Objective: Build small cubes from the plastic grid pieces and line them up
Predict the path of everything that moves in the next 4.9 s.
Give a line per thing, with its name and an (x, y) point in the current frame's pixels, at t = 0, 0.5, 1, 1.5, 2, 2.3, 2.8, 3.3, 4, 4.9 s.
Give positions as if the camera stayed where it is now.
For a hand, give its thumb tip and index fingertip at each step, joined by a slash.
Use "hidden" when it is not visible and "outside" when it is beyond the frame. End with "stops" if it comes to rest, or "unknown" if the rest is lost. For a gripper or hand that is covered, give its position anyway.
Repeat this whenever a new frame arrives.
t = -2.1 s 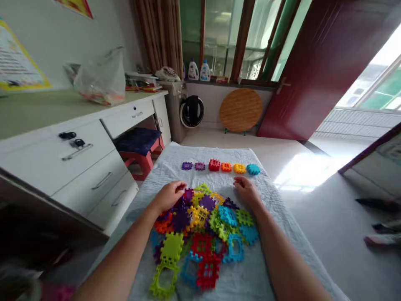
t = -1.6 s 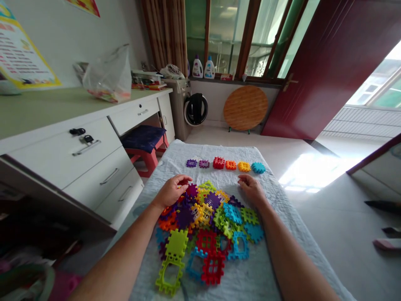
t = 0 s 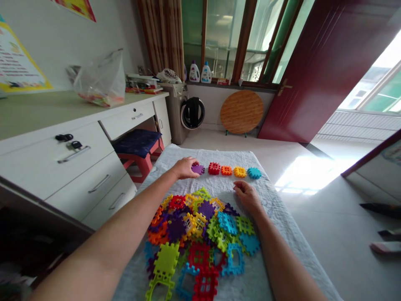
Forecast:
dark purple plastic tile: (207, 210) (207, 210) (207, 210) (207, 210) (207, 210) (207, 210) (207, 210) (207, 210) (208, 211) (183, 180)
left hand: (198, 176)/(199, 166) (199, 175)/(200, 168) (199, 174)/(203, 167) (199, 174)/(202, 166) (200, 175)/(202, 167) (192, 173)/(195, 161) (183, 173)/(188, 168) (195, 195)/(203, 190) (207, 206)/(207, 201) (180, 187)/(185, 178)

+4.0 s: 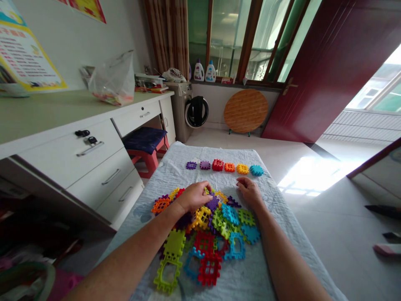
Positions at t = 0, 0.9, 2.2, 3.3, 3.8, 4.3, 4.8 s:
dark purple plastic tile: (212, 203) (189, 175) (183, 176) (193, 164) stops
lime green frame tile: (206, 188) (206, 188) (206, 188) (206, 188) (206, 188) (197, 170) (185, 178)
left hand: (212, 198)/(212, 194) (186, 181)/(190, 172) (178, 181)/(184, 174) (189, 170)/(193, 165) (198, 174)/(200, 169) (193, 173)/(196, 172) (181, 182)/(187, 173)

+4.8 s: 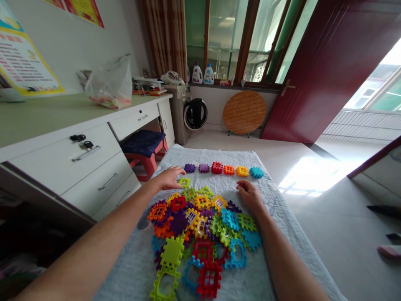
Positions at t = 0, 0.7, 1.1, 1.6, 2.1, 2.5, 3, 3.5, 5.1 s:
lime green frame tile: (184, 182) (175, 167) (179, 166) (177, 167) (177, 167) (177, 167) (177, 167) hidden hidden
left hand: (179, 186)/(185, 176) (172, 174)/(177, 165) (172, 171)/(180, 165) (173, 171)/(179, 160) (193, 199)/(189, 190) (187, 198)/(190, 188) (181, 186)/(188, 179) (184, 172)/(190, 165) unknown

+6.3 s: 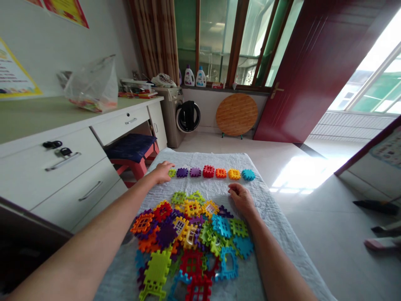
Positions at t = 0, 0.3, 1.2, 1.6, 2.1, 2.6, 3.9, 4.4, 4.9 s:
red grid tile: (163, 212) (163, 212) (163, 212) (163, 212) (163, 210) (182, 205) (212, 167) (208, 169) (208, 169)
left hand: (167, 179)/(175, 168) (169, 188)/(170, 177) (152, 196)/(156, 191) (158, 203)/(161, 199) (166, 219)/(168, 206) (162, 194)/(163, 185) (145, 187)/(149, 182) stops
right hand: (230, 191)/(228, 188) (230, 191)/(228, 188) (229, 191)/(228, 188) (228, 191)/(228, 188) (229, 191)/(228, 187) (228, 191)/(227, 188) (211, 174)/(209, 164) (208, 175)/(208, 166) (207, 173)/(206, 161)

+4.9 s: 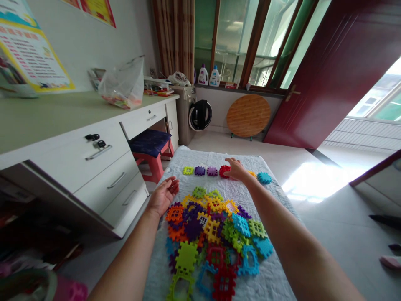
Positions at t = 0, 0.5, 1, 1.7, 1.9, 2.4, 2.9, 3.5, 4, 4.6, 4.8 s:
orange grid tile: (175, 214) (172, 215) (219, 185) (235, 185) (240, 173) stops
yellow frame tile: (230, 207) (230, 207) (230, 207) (230, 207) (230, 207) (230, 207) (230, 207) (234, 205) (243, 201) (248, 200) (255, 182)
right hand: (225, 173)/(224, 161) (170, 225)/(174, 213) (223, 182)/(218, 180) (234, 190)/(234, 182) (240, 179)/(238, 171) (237, 178)/(236, 172) (243, 193)/(238, 186) (237, 204)/(233, 199) (247, 204)/(239, 199) (245, 203)/(241, 189) (252, 188)/(249, 177)

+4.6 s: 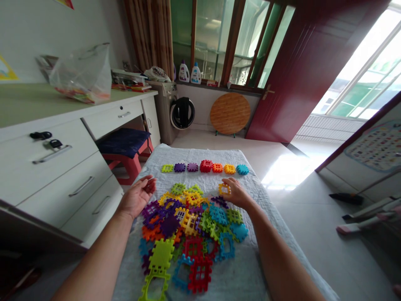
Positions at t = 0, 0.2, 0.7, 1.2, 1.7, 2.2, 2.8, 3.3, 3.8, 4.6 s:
yellow frame tile: (224, 190) (231, 173) (228, 167) (224, 168) (224, 168) hidden hidden hidden hidden hidden
yellow grid tile: (194, 200) (194, 200) (194, 200) (194, 200) (195, 196) (230, 167) stops
right hand: (224, 194)/(220, 181) (230, 180)/(227, 169) (230, 172)/(227, 164) (221, 174)/(218, 165) (195, 204)/(190, 192) (232, 170)/(230, 162) (230, 173)/(229, 164) (229, 172)/(227, 161) (229, 208)/(225, 201) (236, 223)/(232, 209)

